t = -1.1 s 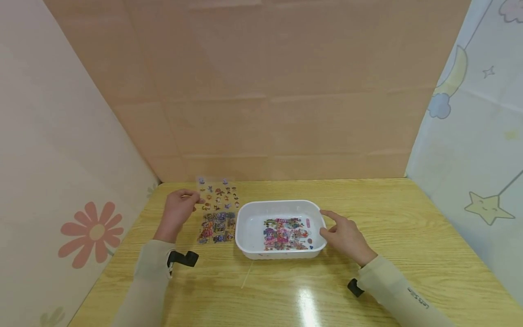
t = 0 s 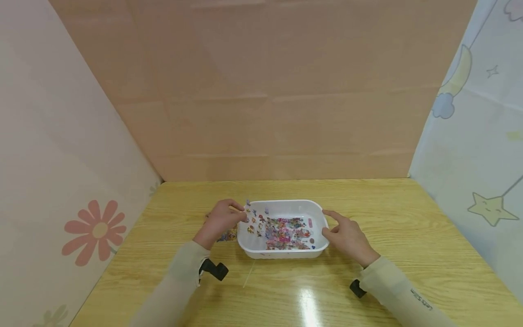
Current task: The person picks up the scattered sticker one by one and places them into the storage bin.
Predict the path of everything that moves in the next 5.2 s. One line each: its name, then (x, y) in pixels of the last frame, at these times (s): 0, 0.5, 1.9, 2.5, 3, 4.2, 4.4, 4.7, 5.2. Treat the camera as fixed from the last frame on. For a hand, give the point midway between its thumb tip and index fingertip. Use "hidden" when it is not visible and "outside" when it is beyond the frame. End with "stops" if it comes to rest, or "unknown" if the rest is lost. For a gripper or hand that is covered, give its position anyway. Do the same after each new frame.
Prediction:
clear sticker sheet with small figures: (263, 225) (271, 230) (283, 234) stops
clear sticker sheet with pink and purple pictures: (226, 235) (226, 235) (226, 235) (226, 235) (215, 225) stops
left hand: (248, 216) (256, 223) (263, 227) (237, 214) (218, 234) (219, 235) (220, 235) (220, 231) (216, 229)

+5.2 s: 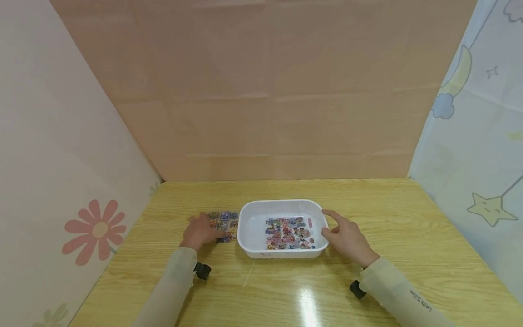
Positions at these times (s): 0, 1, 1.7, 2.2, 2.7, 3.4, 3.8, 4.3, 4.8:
clear sticker sheet with pink and purple pictures: (221, 226) (219, 224) (218, 219) (215, 208) (225, 201) (250, 219) (263, 224) (270, 229) (273, 231)
left hand: (218, 229) (202, 224) (201, 221) (199, 209) (210, 204) (241, 218) (252, 222) (261, 224) (260, 232)

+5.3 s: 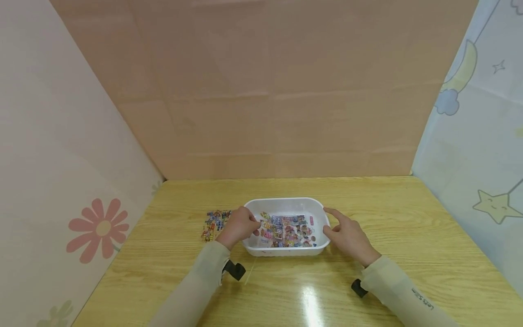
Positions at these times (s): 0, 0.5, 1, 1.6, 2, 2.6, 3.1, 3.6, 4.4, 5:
left hand: (261, 232) (262, 232) (259, 219) (232, 222) (221, 231) (221, 235) (222, 236) (223, 237) (223, 239) (218, 227)

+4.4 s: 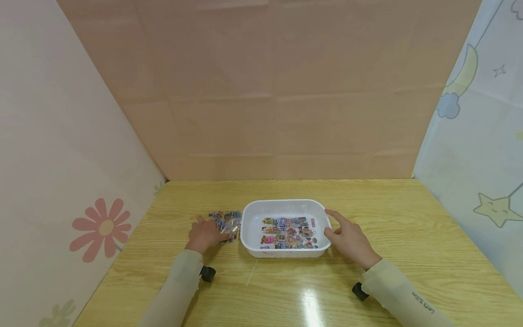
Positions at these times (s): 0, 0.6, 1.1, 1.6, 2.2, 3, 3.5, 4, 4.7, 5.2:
clear sticker sheet with blue and orange pictures: (226, 225) (225, 226) (224, 225) (224, 224) (222, 216) (222, 200) (239, 200) (255, 206) (269, 222) (277, 229)
left hand: (225, 239) (220, 227) (213, 226) (207, 225) (202, 218) (204, 205) (222, 207) (240, 212) (256, 221) (262, 225)

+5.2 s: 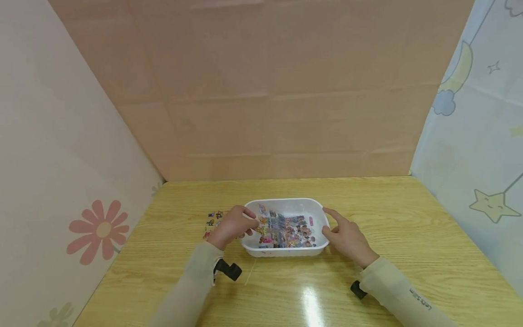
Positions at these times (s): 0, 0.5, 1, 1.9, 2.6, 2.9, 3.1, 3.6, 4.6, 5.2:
left hand: (260, 224) (262, 227) (266, 232) (250, 214) (222, 233) (221, 232) (222, 233) (221, 233) (223, 233) (218, 226)

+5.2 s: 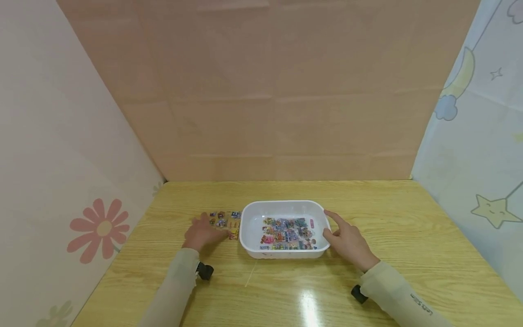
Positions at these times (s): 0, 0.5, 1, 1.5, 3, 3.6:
clear sticker sheet with cartoon characters: (224, 224) (224, 225) (222, 220) (216, 203) (260, 214) (275, 227)
left hand: (219, 226) (209, 225) (207, 220) (201, 208) (248, 217) (263, 226)

